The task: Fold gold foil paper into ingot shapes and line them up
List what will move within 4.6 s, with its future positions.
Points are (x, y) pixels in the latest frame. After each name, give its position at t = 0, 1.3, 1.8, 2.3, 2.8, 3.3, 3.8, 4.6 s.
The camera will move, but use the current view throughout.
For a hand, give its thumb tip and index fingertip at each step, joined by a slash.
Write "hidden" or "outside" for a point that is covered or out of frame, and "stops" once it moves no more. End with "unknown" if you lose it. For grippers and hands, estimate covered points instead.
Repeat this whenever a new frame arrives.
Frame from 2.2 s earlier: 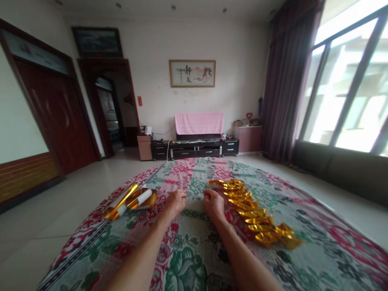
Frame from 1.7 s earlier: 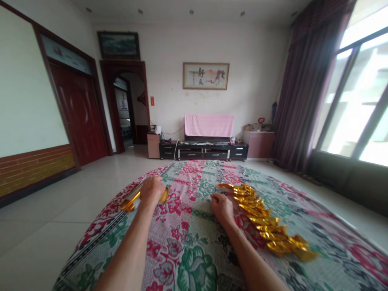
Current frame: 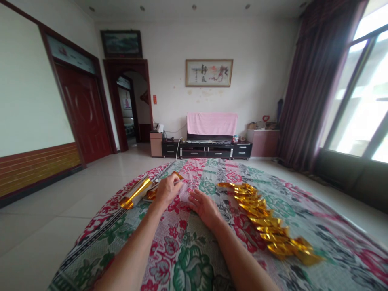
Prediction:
gold foil sheet with white back: (177, 178) (201, 192) (198, 195) (198, 194) (202, 197) (201, 197) (200, 198) (198, 197)
left hand: (182, 183)/(180, 184) (194, 188)/(193, 189) (195, 194)/(196, 192) (192, 192)/(195, 186) (194, 192)/(198, 189) (197, 196)/(201, 192) (194, 196)/(199, 192) (194, 196)/(198, 194)
right hand: (198, 191)/(194, 190) (207, 191)/(204, 187) (202, 191)/(198, 188) (205, 196)/(200, 187) (207, 200)/(206, 183) (208, 200)/(200, 190) (207, 199)/(200, 193) (202, 198)/(197, 191)

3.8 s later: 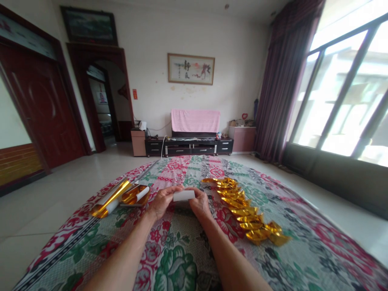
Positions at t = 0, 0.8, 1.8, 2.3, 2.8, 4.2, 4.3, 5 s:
left hand: (178, 194)/(183, 190) (178, 195)/(181, 193) (179, 190)/(178, 181) (179, 192)/(181, 189) stops
right hand: (190, 196)/(184, 191) (186, 196)/(180, 190) (189, 193)/(188, 184) (189, 191)/(187, 183) (190, 188)/(187, 190) (192, 187)/(189, 189) stops

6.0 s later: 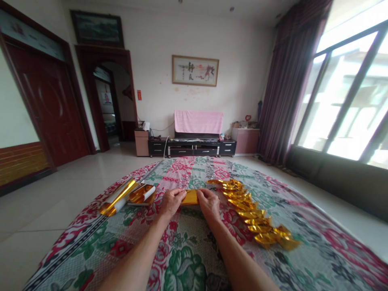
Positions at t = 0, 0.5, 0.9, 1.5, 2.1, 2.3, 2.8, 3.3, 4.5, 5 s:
left hand: (185, 192)/(187, 194) (183, 198)/(185, 201) (184, 198)/(186, 201) (185, 199)/(187, 201) (189, 206)/(186, 202) (189, 208)/(187, 202) (181, 209)/(187, 203) (189, 208)/(187, 203) (187, 207)/(190, 188) (189, 192)/(187, 179)
right hand: (199, 191)/(197, 192) (200, 198)/(197, 200) (199, 198)/(198, 202) (198, 198)/(197, 201) (196, 206)/(196, 203) (195, 207)/(196, 202) (199, 208)/(195, 204) (196, 206)/(196, 203) (202, 205)/(197, 194) (195, 198)/(195, 188)

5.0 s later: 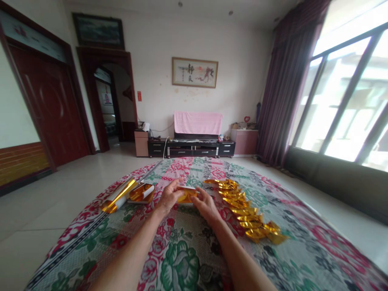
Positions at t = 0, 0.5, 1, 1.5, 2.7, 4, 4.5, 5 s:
gold foil sheet with white back: (186, 195) (191, 199) (196, 193) stops
left hand: (185, 191)/(184, 178) (189, 195)/(188, 181) (185, 196)/(193, 188) (191, 196)/(194, 196) (187, 190)/(189, 188) stops
right hand: (191, 196)/(192, 187) (196, 193)/(192, 192) (202, 189)/(201, 191) (200, 191)/(197, 191) (202, 191)/(203, 191) (199, 192)/(198, 190) (199, 191)/(200, 187) (200, 192)/(199, 191)

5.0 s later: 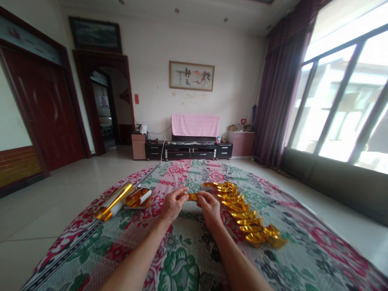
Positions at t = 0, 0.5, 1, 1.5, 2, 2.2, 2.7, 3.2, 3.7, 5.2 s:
gold foil sheet with white back: (192, 197) (192, 199) (192, 201) (190, 204) (191, 204) (190, 205) (190, 205) (190, 200) stops
left hand: (187, 195)/(188, 189) (189, 199)/(192, 195) (188, 201)/(192, 197) (187, 203)/(191, 203) (188, 203)/(192, 202) (191, 201)/(192, 203) (191, 201)/(192, 206) (189, 197)/(190, 200) (189, 196)/(190, 199) (189, 193)/(189, 195)
right hand: (199, 195)/(198, 194) (198, 197)/(197, 195) (198, 197)/(196, 197) (196, 198)/(194, 199) (197, 199)/(195, 198) (197, 199)/(194, 199) (195, 198)/(193, 199) (195, 197)/(191, 200) (193, 197)/(190, 199) (191, 200)/(191, 203)

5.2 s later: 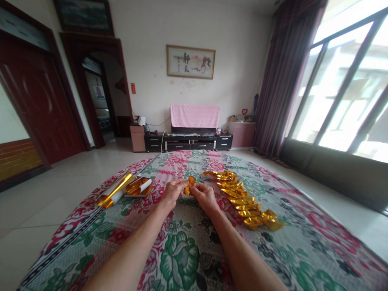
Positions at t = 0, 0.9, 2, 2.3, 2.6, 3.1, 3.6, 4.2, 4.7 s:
right hand: (191, 187)/(191, 190) (189, 190)/(190, 198) (197, 182)/(194, 186) (196, 182)/(191, 185) (192, 186)/(191, 195) (189, 190)/(188, 198) (197, 182)/(197, 176) (196, 185)/(194, 183) (196, 185)/(195, 184)

